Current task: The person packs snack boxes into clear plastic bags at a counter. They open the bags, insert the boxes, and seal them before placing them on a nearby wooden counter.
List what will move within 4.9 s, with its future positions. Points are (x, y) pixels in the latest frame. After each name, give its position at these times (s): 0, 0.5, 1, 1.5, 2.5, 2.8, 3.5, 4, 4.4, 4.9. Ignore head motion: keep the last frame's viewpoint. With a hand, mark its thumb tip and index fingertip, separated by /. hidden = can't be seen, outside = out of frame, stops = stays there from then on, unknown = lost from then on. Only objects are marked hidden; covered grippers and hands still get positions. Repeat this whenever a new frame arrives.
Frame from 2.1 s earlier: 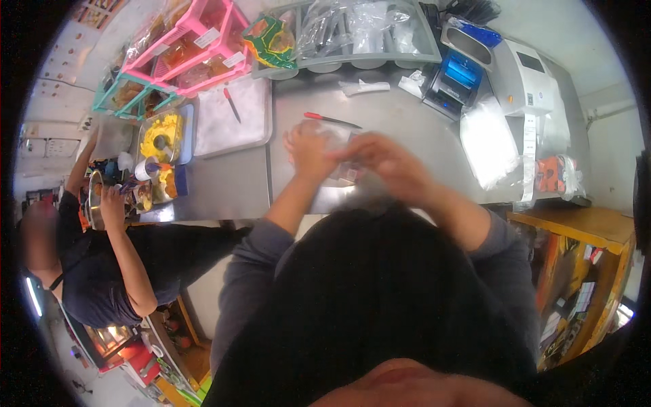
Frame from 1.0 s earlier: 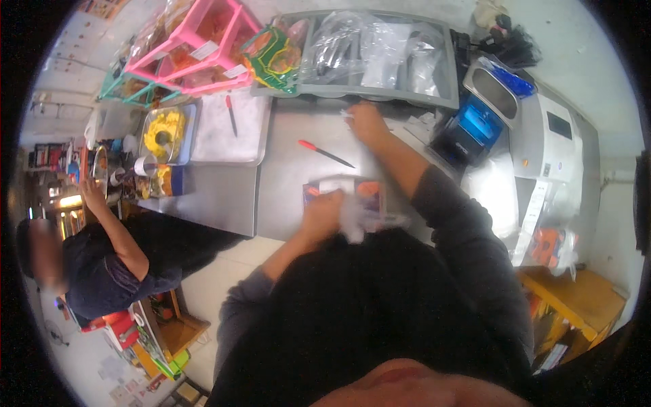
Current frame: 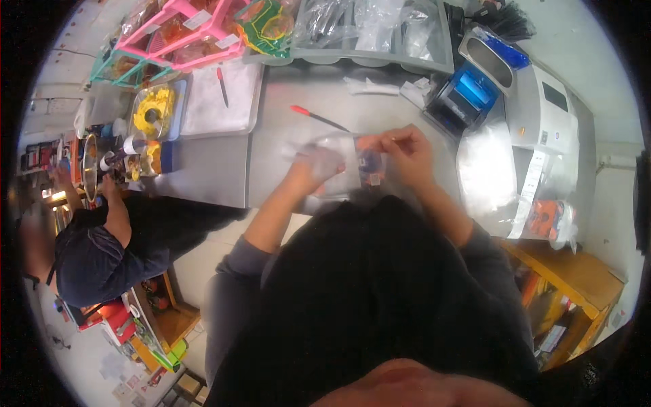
snack box in knotted clear bag: (348, 166) (339, 172) (340, 173) (340, 172) (339, 172) (339, 170) (336, 160) (407, 180) (410, 168) (410, 168)
left hand: (339, 169)/(336, 160) (332, 177)/(335, 168) (338, 174)/(328, 155) (345, 174)/(346, 168) (340, 173)/(342, 168) (338, 173)/(337, 169) (344, 173)/(334, 172) (411, 191)/(414, 188) (517, 191)/(517, 177) (510, 197)/(513, 191)
right hand: (382, 142)/(385, 138) (356, 176)/(356, 173) (351, 172)/(349, 167) (356, 169)/(357, 166) (355, 169)/(354, 163) (351, 171)/(350, 165) (354, 169)/(355, 169) (429, 209)/(429, 203) (523, 193)/(530, 176) (524, 195)/(528, 188)

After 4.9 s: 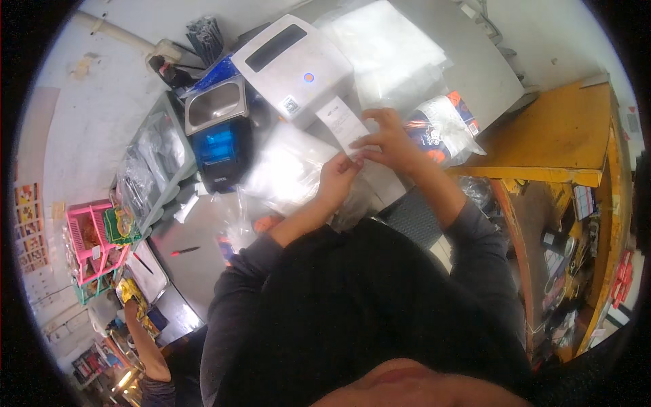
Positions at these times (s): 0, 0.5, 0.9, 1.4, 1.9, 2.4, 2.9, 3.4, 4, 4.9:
snack box in knotted clear bag: (247, 236) (247, 236) (247, 236) (247, 236) (247, 236) (253, 242) (260, 225) (271, 254) (371, 226) (505, 209)
snack box in knotted clear bag: (442, 127) (437, 133) (443, 135) (436, 133) (436, 133) (436, 133) (436, 133) (436, 133) (462, 202) (549, 232)
left hand: (359, 165)/(360, 154) (359, 167)/(357, 149) (355, 158)/(348, 140) (347, 134)/(342, 120) (351, 136)/(339, 117) (309, 268)/(314, 263) (289, 297)/(292, 293) (268, 268)/(260, 261) (389, 246)/(383, 237) (501, 230)/(504, 229)
right hand: (362, 153)/(358, 143) (416, 139)/(412, 128) (412, 177)/(400, 157) (343, 119)/(337, 112) (348, 86)/(349, 82) (288, 240)/(274, 242) (258, 241)/(260, 206) (307, 245)/(293, 222) (478, 188)/(481, 181) (534, 249)/(548, 239)

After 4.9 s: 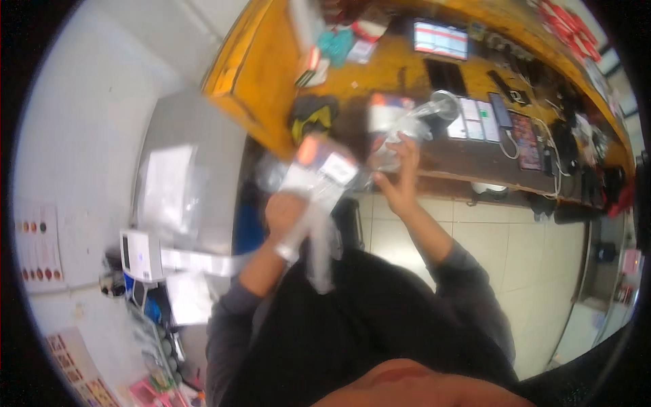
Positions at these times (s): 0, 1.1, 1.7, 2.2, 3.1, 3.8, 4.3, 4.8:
snack box in knotted clear bag: (318, 177) outside outside hidden hidden hidden hidden hidden
clear plastic carrier bag: hidden hidden hidden hidden (205, 278) (202, 276) (189, 286) (165, 319)
left hand: (310, 207)/(306, 205) (229, 104)/(234, 101) (245, 105)/(241, 103) (274, 236)/(263, 221) (250, 305)/(236, 293) (252, 295)/(225, 285) (243, 288)/(227, 277) (173, 369)/(167, 352)
right hand: (375, 172)/(384, 142) outside/(531, 14) (483, 2)/(492, 3) (254, 208)/(246, 207) (217, 266)/(210, 269) (217, 260)/(208, 264) (142, 291)/(135, 273) (146, 294)/(140, 281)

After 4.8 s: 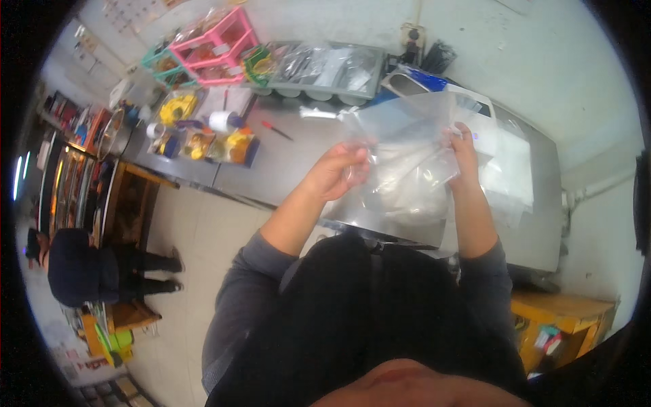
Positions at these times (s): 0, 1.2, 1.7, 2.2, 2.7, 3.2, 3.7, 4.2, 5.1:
clear plastic carrier bag: (405, 142) (250, 191) (229, 185) (225, 198) (236, 186) (312, 148) (334, 155) (336, 151) (339, 154)
small clear plastic packet: (360, 73) (360, 73) (360, 73) (360, 73) (360, 73) (360, 73) (360, 73) (365, 72) (376, 45)
left hand: (354, 151)/(375, 144) (232, 183)/(235, 178) (214, 184)/(211, 177) (184, 203)/(191, 179) (210, 177)/(211, 156) (275, 156)/(282, 137) (302, 155)/(311, 139) (311, 156)/(318, 141) (309, 159)/(314, 139)
right hand: (448, 136)/(456, 124) (267, 184)/(258, 189) (238, 183)/(235, 163) (276, 194)/(275, 178) (276, 201)/(276, 179) (345, 163)/(353, 143) (362, 90)/(366, 87) (370, 81)/(375, 75) (376, 64)/(378, 66)

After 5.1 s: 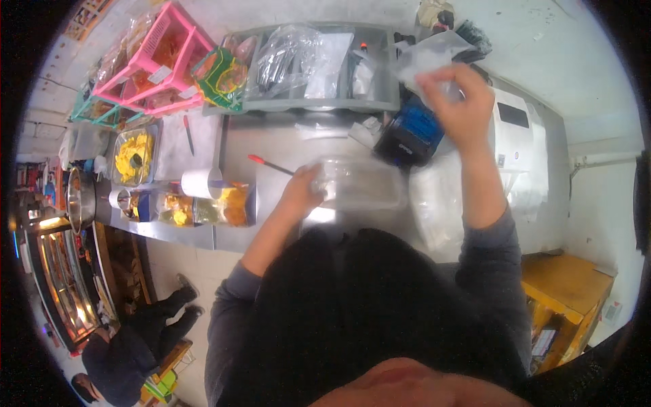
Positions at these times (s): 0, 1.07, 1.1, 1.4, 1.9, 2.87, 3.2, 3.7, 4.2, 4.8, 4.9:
red and black pen: (272, 165) (264, 169) (264, 170) (340, 238) (291, 224) (228, 223) stops
white paper receipt: (199, 183) (202, 190) (205, 199) (271, 217) (274, 216) (227, 228) stops
blue and orange meal box with cutlet: (223, 205) (223, 205) (223, 205) (223, 205) (223, 205) (218, 210) (226, 239) (214, 240) (211, 232) (204, 245) (205, 242)
left hand: (323, 193)/(322, 164) (214, 195)/(201, 183) (220, 201)/(209, 186) (290, 236)/(288, 202) (289, 245)/(289, 205) (235, 241)/(237, 226) (233, 217)/(203, 202) (210, 213)/(197, 191) (215, 185)/(211, 171) (236, 248)/(236, 223) (248, 238)/(250, 209)
right hand: (427, 85)/(426, 86) (296, 166)/(292, 152) (298, 167)/(294, 152) (347, 218)/(350, 212) (302, 220)/(305, 217) (267, 216)/(270, 213) (275, 206)/(294, 185) (283, 205)/(283, 180) (275, 178)/(282, 162) (293, 246)/(275, 229) (291, 243)/(274, 226)

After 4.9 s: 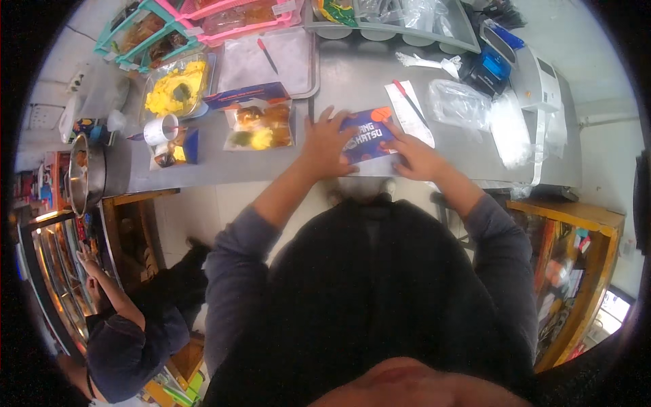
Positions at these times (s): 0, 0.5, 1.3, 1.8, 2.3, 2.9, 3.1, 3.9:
blue and orange meal box with cutlet: (358, 136) (369, 131) (352, 136) (336, 157) (336, 157) (336, 157) (336, 157) hidden
blue and orange meal box with sauced pieces: (258, 125) (258, 125) (258, 125) (262, 122) (256, 138) (338, 125) stops
left hand: (350, 165)/(361, 127) (352, 147)/(353, 106) (351, 153)/(350, 112) (229, 121)/(226, 120) (217, 146)/(218, 148) (310, 110)/(279, 85) (318, 93)/(266, 61) (294, 94)/(288, 77)
right hand: (400, 164)/(385, 145) (379, 150)/(377, 146) (365, 157)/(349, 138) (366, 154)/(350, 139) (358, 157)/(343, 139) (360, 94)/(382, 63) (355, 91)/(380, 59) (381, 85)/(382, 66)

